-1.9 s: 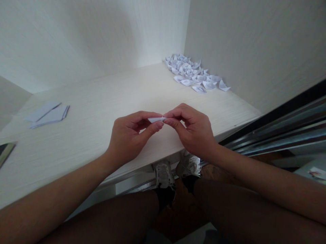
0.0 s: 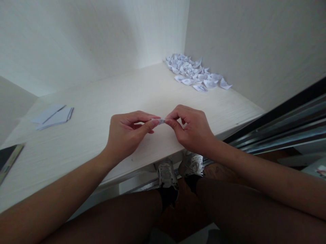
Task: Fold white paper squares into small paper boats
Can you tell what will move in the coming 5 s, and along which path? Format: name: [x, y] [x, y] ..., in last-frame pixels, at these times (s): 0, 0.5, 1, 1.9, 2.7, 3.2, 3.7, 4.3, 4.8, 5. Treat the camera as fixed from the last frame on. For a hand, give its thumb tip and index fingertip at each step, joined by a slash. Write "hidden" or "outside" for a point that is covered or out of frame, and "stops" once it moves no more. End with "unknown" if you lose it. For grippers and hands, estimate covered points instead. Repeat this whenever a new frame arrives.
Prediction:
small folded white paper boat: [160, 121] [161, 123] [165, 125] [159, 114] [155, 111] [152, 108] [148, 113] [153, 116] stops
left hand: [161, 121]/[161, 121] [158, 122]/[161, 115] [163, 126]/[165, 121] [155, 115]/[153, 112] [152, 110]/[152, 109] [148, 109]/[147, 101] [147, 112]/[146, 106] [148, 118]/[148, 112] [150, 115]/[150, 112] [150, 117]/[150, 114]
right hand: [167, 119]/[168, 125] [166, 122]/[170, 127] [167, 130]/[168, 126] [163, 114]/[161, 112] [157, 112]/[161, 109] [153, 108]/[155, 103] [146, 112]/[151, 107] [155, 114]/[158, 109] [156, 116]/[158, 113] [156, 119]/[158, 115]

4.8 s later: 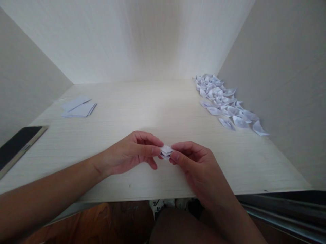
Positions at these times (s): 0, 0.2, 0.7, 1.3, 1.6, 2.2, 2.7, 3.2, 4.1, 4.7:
right hand: [170, 154]/[172, 148] [168, 157]/[171, 150] [165, 161]/[170, 151] [160, 156]/[166, 150] [167, 150]/[167, 145] [164, 157]/[165, 150] [162, 158]/[166, 151] [163, 156]/[167, 149] [165, 153]/[166, 146] [166, 144]/[166, 141]

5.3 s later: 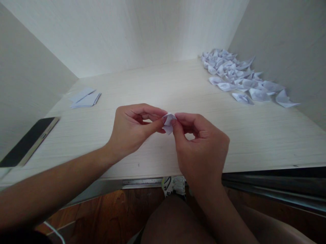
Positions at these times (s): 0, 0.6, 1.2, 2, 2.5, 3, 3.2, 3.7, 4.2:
small folded white paper boat: [169, 123] [167, 119] [169, 115] [171, 114] [174, 115] [174, 111] [171, 109] [170, 108] [174, 113]
left hand: [170, 120]/[169, 115] [168, 115]/[168, 112] [167, 114]/[168, 112] [172, 114]/[168, 110] [171, 110]/[168, 108] [175, 111]/[170, 105] [174, 110]/[169, 103] [170, 110]/[167, 107] [168, 120]/[170, 118]
right hand: [176, 121]/[172, 116] [173, 116]/[168, 110] [173, 115]/[169, 108] [176, 114]/[173, 110] [176, 116]/[175, 113] [173, 109]/[177, 112] [171, 109]/[174, 112] [173, 112]/[171, 112] [177, 115]/[177, 100]

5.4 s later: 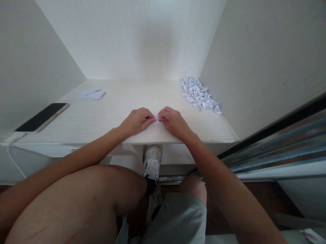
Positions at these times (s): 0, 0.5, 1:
left hand: [154, 120]/[153, 120] [154, 116]/[158, 113] [157, 118]/[156, 118]

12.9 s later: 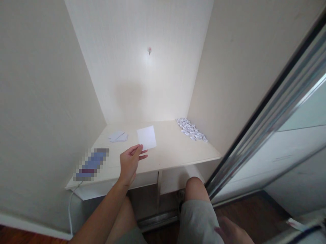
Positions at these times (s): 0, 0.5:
flat white paper square: [147, 138] [156, 136]
left hand: [143, 144]/[142, 145] [152, 136]/[152, 136]
right hand: [212, 212]/[214, 207] [161, 137]/[161, 138]

